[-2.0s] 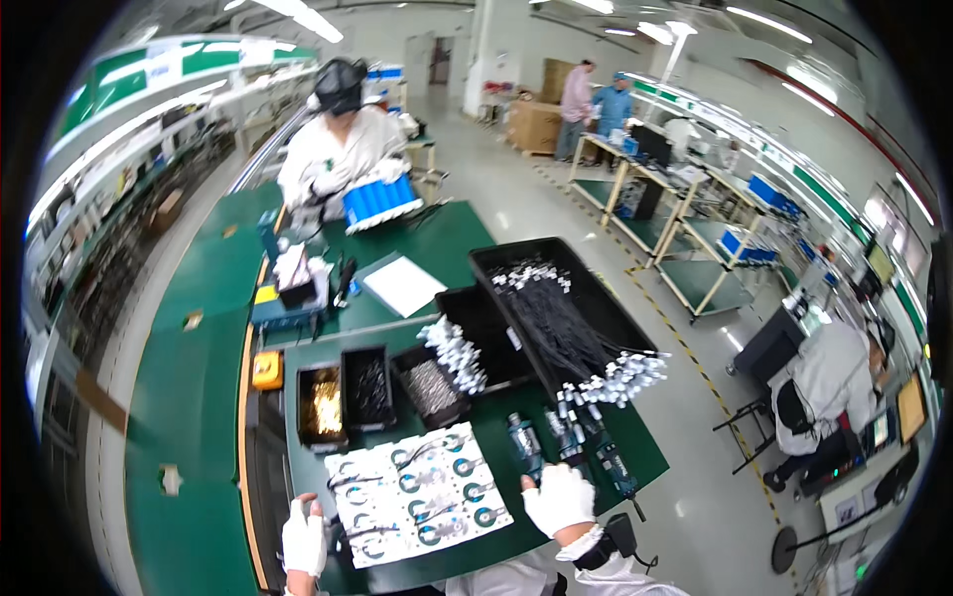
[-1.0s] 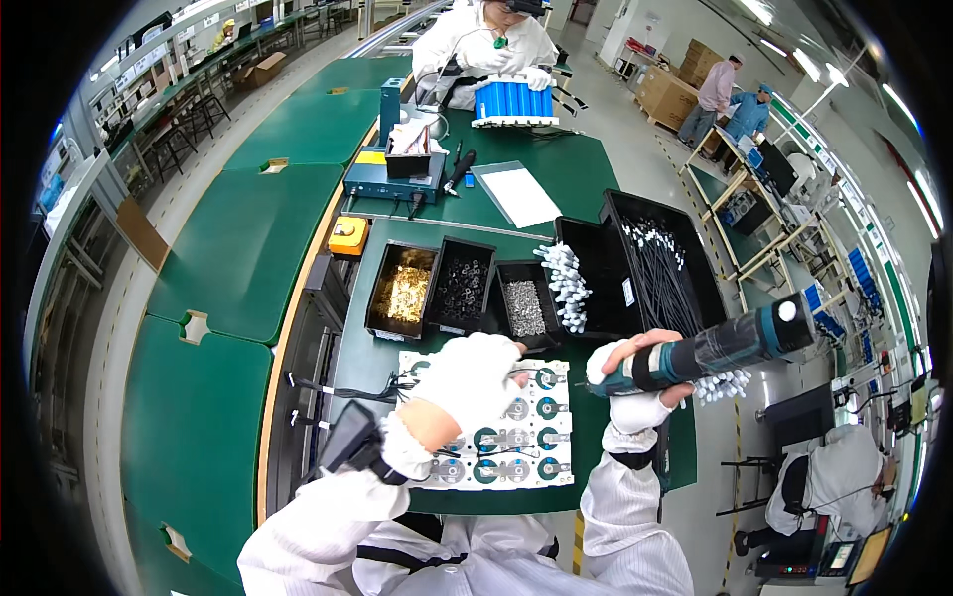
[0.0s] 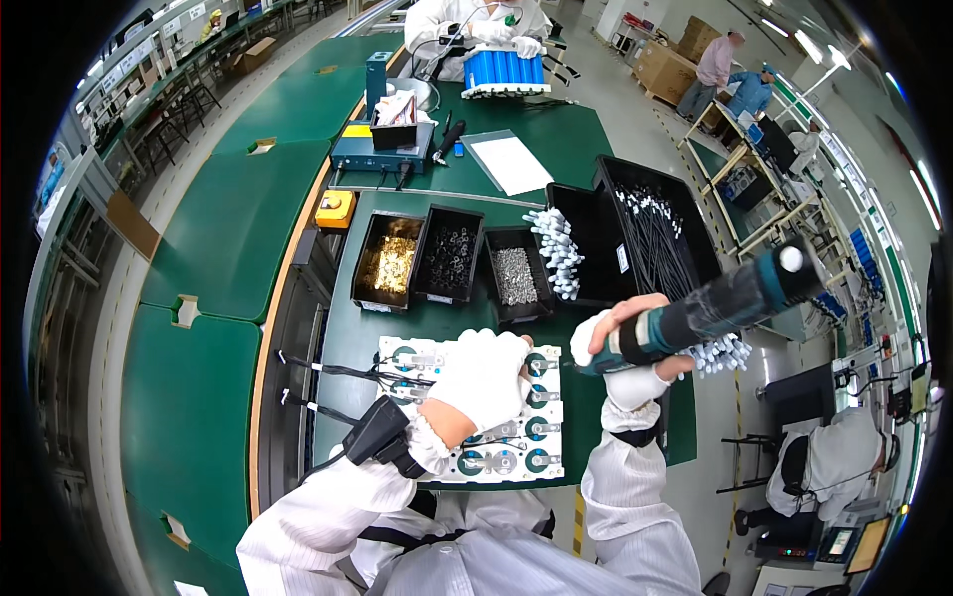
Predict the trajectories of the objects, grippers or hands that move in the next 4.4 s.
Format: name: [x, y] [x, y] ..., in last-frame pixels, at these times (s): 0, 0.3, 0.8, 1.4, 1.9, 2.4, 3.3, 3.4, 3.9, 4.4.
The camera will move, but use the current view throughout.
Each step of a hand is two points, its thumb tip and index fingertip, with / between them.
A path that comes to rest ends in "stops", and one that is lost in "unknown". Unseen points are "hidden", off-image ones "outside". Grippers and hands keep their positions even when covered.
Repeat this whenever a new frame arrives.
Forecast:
teal electric screwdriver: [707, 310] [712, 410] [697, 431] [707, 473] [728, 498] [724, 536] [712, 540] [727, 523] [589, 390] [580, 395]
left hand: [520, 371]/[525, 348] [527, 401]/[529, 370] [493, 516]/[500, 491] [505, 514]/[511, 499] [493, 515]/[497, 502] [513, 515]/[501, 507] [583, 321]/[562, 309] [579, 326]/[558, 313] [572, 289]/[553, 279] [557, 252]/[554, 252]
right hand: [695, 371]/[618, 310] [688, 465]/[617, 402] [653, 488]/[586, 410] [613, 485]/[592, 458] [625, 490]/[616, 497] [581, 512]/[579, 513] [575, 523]/[583, 504] [630, 569]/[623, 492] [581, 433]/[606, 426] [579, 447]/[603, 427]

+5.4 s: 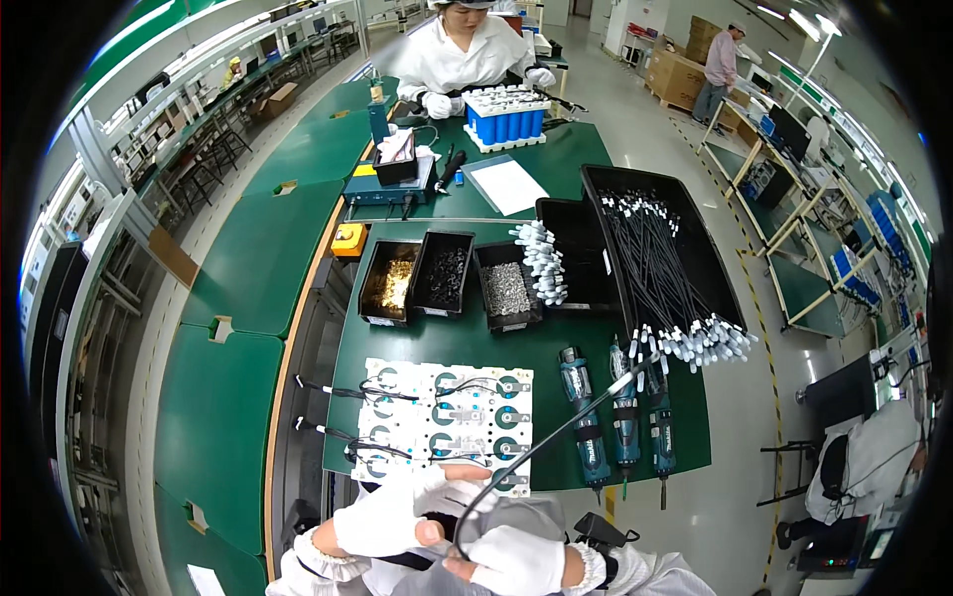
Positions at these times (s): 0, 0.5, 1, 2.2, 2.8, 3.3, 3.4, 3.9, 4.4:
battery pack with white top frame: [447, 425] [450, 426] [463, 416] stops
black cable with terminal ends: [524, 454] [451, 491] [455, 487] [547, 447] [506, 459] [496, 452] [497, 450] [508, 448] [507, 458]
left hand: [447, 531]/[482, 477] [356, 469]/[371, 467] [386, 475]/[378, 444] [518, 458]/[522, 449] [510, 470]/[511, 461] [507, 466]/[501, 454] [507, 461]/[504, 455] [499, 454]/[498, 441] [473, 468]/[496, 460]
right hand: [453, 555]/[469, 560] [576, 466]/[563, 465] [547, 469]/[553, 464] [561, 447]/[562, 435] [532, 465]/[539, 447] [534, 472]/[526, 463] [533, 473]/[528, 461] [533, 455]/[530, 441] [533, 468]/[538, 455]

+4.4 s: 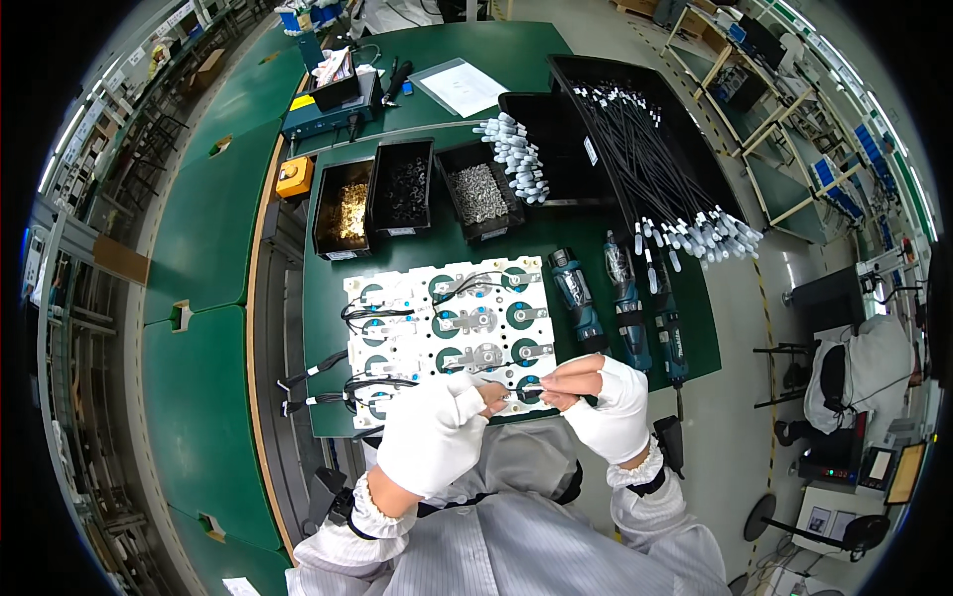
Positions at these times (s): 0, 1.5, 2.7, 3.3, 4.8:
black cable with terminal ends: [514, 390] [432, 414] [444, 406] [457, 407] [457, 407]
black cable with terminal ends: hidden hidden [651, 194] [393, 451] [501, 324]
left hand: [477, 407]/[501, 394] [326, 385]/[324, 399] [332, 390]/[338, 391] [383, 292]/[377, 338] [517, 337]/[502, 333]
right hand: [545, 398]/[549, 383] [559, 400]/[551, 392] [655, 246]/[657, 235] [436, 583]/[416, 579] [567, 340]/[558, 337]

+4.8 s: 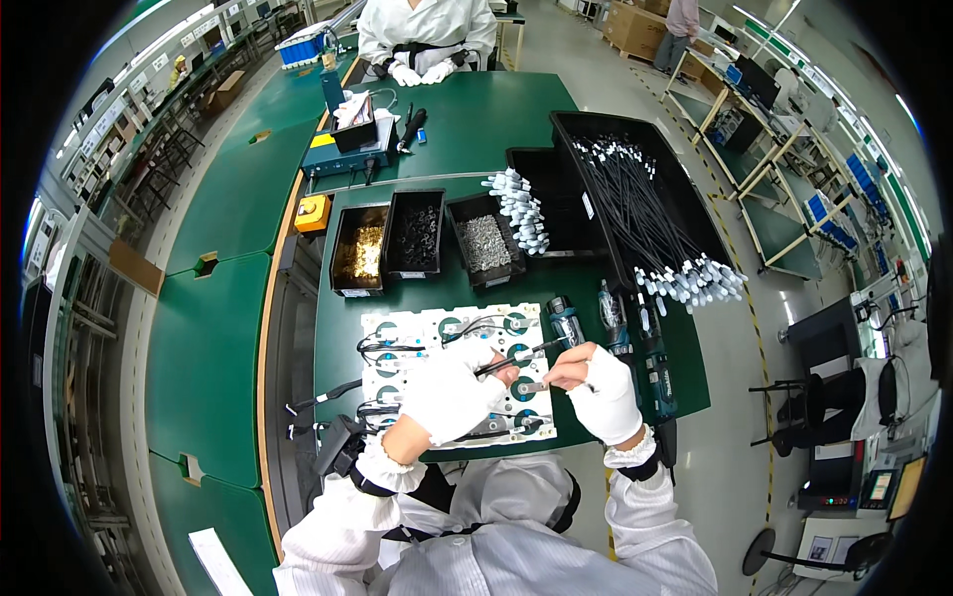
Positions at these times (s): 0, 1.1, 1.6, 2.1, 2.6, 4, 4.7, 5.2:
teal electric screwdriver: [566, 323] [566, 323] [566, 323] [566, 323] [566, 323] [733, 414] [698, 365] [728, 392]
black cable with terminal ends: [499, 364] [540, 385] [511, 381] [518, 388] [417, 392] [407, 395] stops
left hand: [513, 375]/[500, 372] [470, 374]/[477, 371] [480, 383]/[489, 382] [497, 396]/[494, 392] [323, 379]/[314, 373] [532, 399]/[529, 392] stops
right hand: [559, 378]/[551, 375] [548, 388]/[547, 375] [541, 382]/[541, 371] [550, 391]/[545, 381] [551, 391]/[548, 385] [678, 445]/[647, 393] [612, 418]/[580, 365] [631, 436]/[595, 365]

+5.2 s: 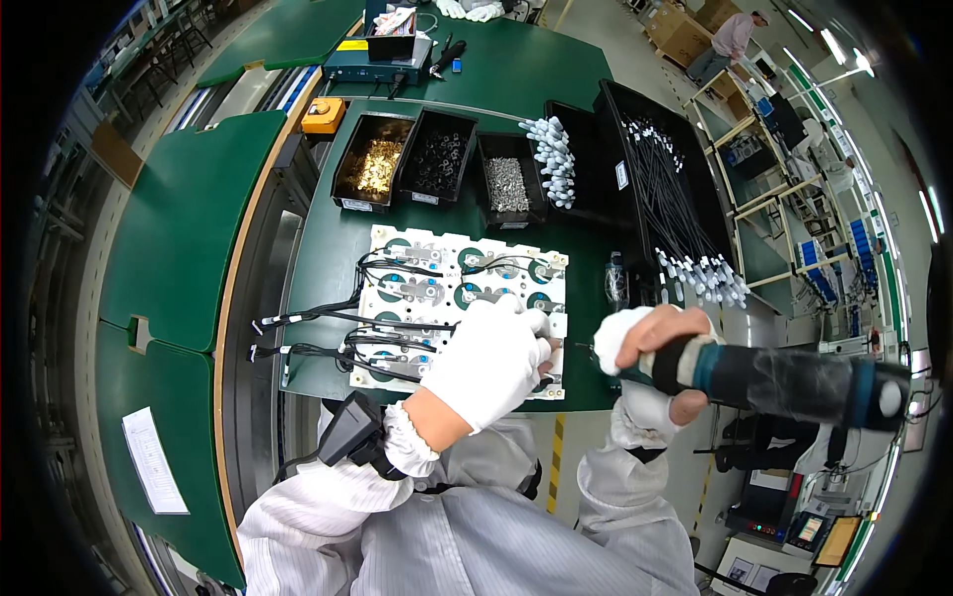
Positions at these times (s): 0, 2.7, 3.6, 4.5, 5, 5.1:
teal electric screwdriver: [767, 380] [588, 268] stops
black cable with terminal ends: hidden [404, 505] [532, 275] [519, 277] [517, 285] [518, 285]
left hand: [543, 357]/[538, 351] [362, 505]/[380, 479] [514, 276]/[516, 268] [519, 297]/[499, 282] [529, 298]/[507, 284] [529, 299]/[506, 286]
right hand: [684, 405]/[639, 328] [390, 407]/[377, 406] [558, 390]/[567, 385] [554, 282]/[552, 272] [555, 294]/[548, 286] [558, 292]/[553, 287]

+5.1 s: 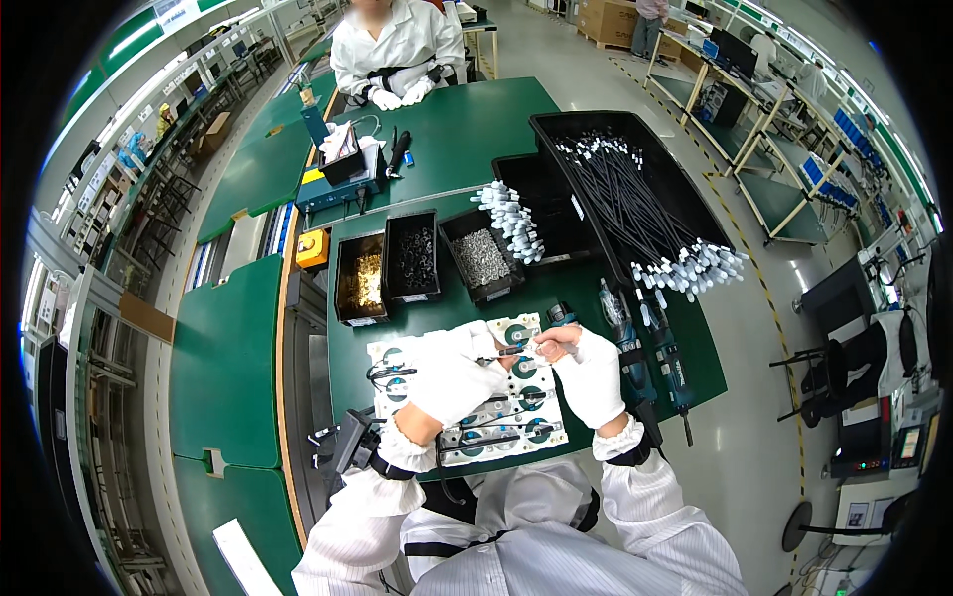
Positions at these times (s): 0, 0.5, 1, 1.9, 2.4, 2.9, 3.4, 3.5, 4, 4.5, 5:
black cable with terminal ends: [505, 352] [519, 353] [505, 346] [419, 429] [525, 341] [524, 348] [538, 356] [536, 355] [547, 354] [518, 368] [464, 372]
left hand: [519, 360]/[496, 354] [507, 359]/[502, 354] [510, 353]/[501, 338] [434, 294]/[436, 288] [514, 367]/[505, 363] [510, 363]/[508, 356] [520, 366]/[523, 357] [522, 361]/[524, 353] [538, 359]/[541, 344] [500, 377]/[494, 372] [393, 387]/[394, 390]
right hand: [539, 347]/[537, 342] [534, 350]/[533, 343] [519, 355]/[516, 347] [542, 336]/[543, 325] [544, 344]/[540, 333] [542, 356]/[537, 343] [562, 358]/[550, 357] [558, 356]/[551, 355] [556, 358]/[553, 356] [555, 353]/[556, 350] [567, 354]/[571, 348]

